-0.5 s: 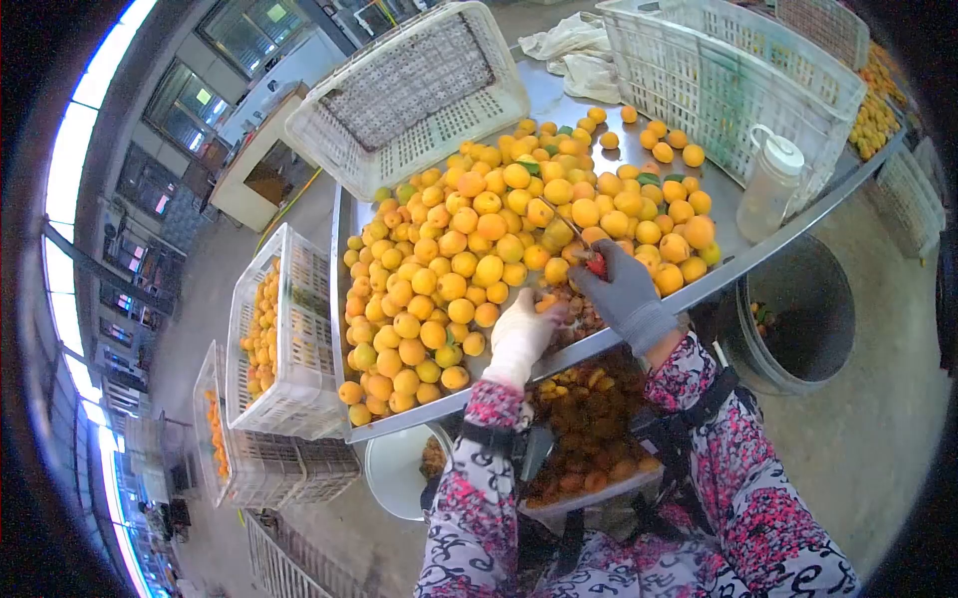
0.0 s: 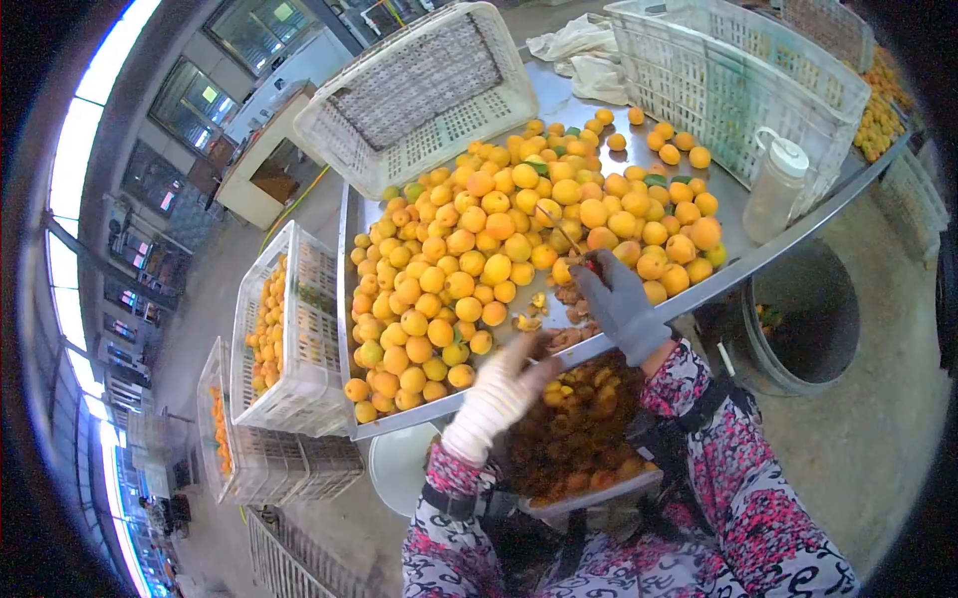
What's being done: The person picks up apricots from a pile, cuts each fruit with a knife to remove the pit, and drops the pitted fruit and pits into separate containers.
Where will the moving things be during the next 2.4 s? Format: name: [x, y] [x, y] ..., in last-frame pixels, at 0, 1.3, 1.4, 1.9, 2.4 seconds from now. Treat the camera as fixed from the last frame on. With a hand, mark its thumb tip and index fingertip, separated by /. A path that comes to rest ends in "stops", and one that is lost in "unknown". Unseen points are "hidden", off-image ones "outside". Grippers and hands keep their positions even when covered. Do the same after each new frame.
red-handled knife: [575, 248] [541, 275] [530, 283] [514, 313] [522, 319]
yellow-orange apricot: hidden [510, 313] [497, 310] stops
left hand: [549, 365]/[540, 336] [491, 322]/[512, 291] [482, 320]/[501, 285] [464, 313]/[488, 289] [497, 320]/[500, 298]
right hand: [573, 271]/[584, 273] [540, 302]/[543, 298] [535, 314]/[544, 304] [521, 343]/[537, 330] [518, 339]/[533, 329]

